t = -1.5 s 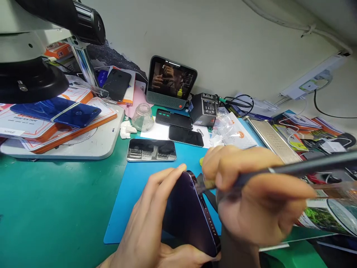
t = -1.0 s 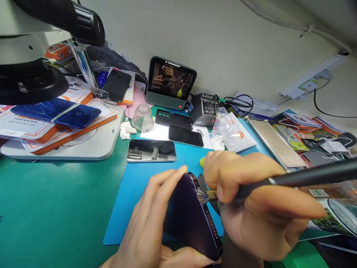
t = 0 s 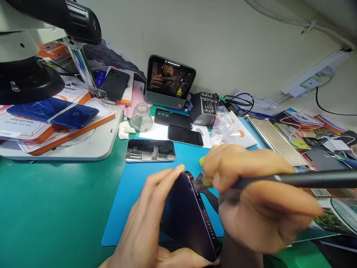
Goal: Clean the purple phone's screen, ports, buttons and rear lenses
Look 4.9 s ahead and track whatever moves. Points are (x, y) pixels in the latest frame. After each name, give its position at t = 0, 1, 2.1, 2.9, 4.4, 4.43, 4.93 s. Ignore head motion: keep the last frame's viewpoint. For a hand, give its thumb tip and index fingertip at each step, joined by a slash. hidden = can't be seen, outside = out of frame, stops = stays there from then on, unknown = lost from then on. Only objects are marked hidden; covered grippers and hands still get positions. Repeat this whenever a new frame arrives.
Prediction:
black-handled cleaning brush: (282, 179) (279, 183) hidden hidden (274, 181) (275, 188) (285, 181)
left hand: (195, 229)/(179, 167) (195, 233)/(179, 170) (202, 233)/(182, 169) (197, 230)/(183, 168) (207, 237)/(185, 169) (207, 237)/(185, 169) (191, 226)/(182, 169)
right hand: (184, 214)/(223, 201) (323, 157)/(236, 196) unknown

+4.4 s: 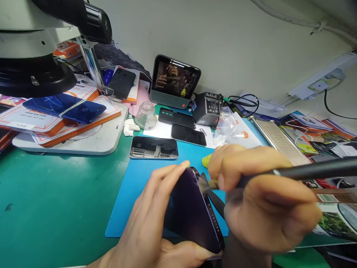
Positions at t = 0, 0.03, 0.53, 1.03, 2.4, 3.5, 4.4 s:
purple phone: (193, 211) (194, 212) (191, 211) (194, 214) (184, 218) (185, 212) (184, 212)
black-handled cleaning brush: (279, 174) (279, 180) (290, 174) (294, 189) hidden hidden (285, 179)
left hand: (209, 231)/(189, 165) (210, 232)/(190, 165) (192, 222)/(186, 165) (208, 246)/(186, 166) outside/(175, 173) (198, 233)/(182, 167) (199, 234)/(183, 163)
right hand: (232, 161)/(230, 196) (234, 161)/(232, 198) (239, 171)/(221, 192) (290, 163)/(229, 194) unknown

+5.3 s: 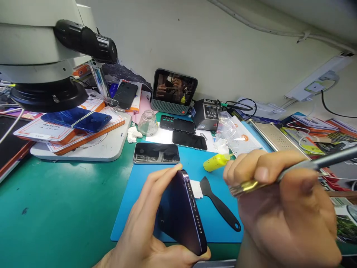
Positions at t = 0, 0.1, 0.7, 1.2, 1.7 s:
black-handled cleaning brush: (298, 168) (294, 191) hidden hidden hidden
left hand: (202, 234)/(180, 165) (207, 243)/(181, 166) (206, 240)/(182, 166) stops
right hand: (299, 162)/(258, 183) (303, 191)/(247, 206) (247, 222)/(217, 227) unknown

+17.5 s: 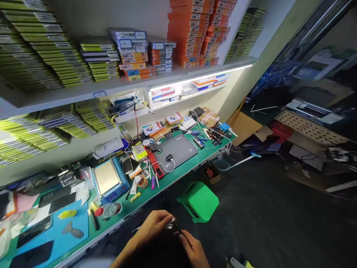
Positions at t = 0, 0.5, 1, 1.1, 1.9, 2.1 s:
black-handled cleaning brush: (177, 230) (177, 200) (180, 180) (182, 176) (205, 173) (202, 173)
small white wipe: (170, 225) (164, 201) (167, 181) (171, 180) (200, 174) (196, 174)
left hand: (174, 218)/(172, 221) (171, 197)/(165, 201) (171, 173)/(163, 182) (174, 168)/(165, 177) (204, 164)/(196, 178) (199, 165)/(195, 176)
right hand: (177, 234)/(173, 237) (176, 200)/(176, 206) (179, 181)/(179, 180) (181, 178)/(181, 177) (206, 174)/(204, 172) (204, 174)/(202, 173)

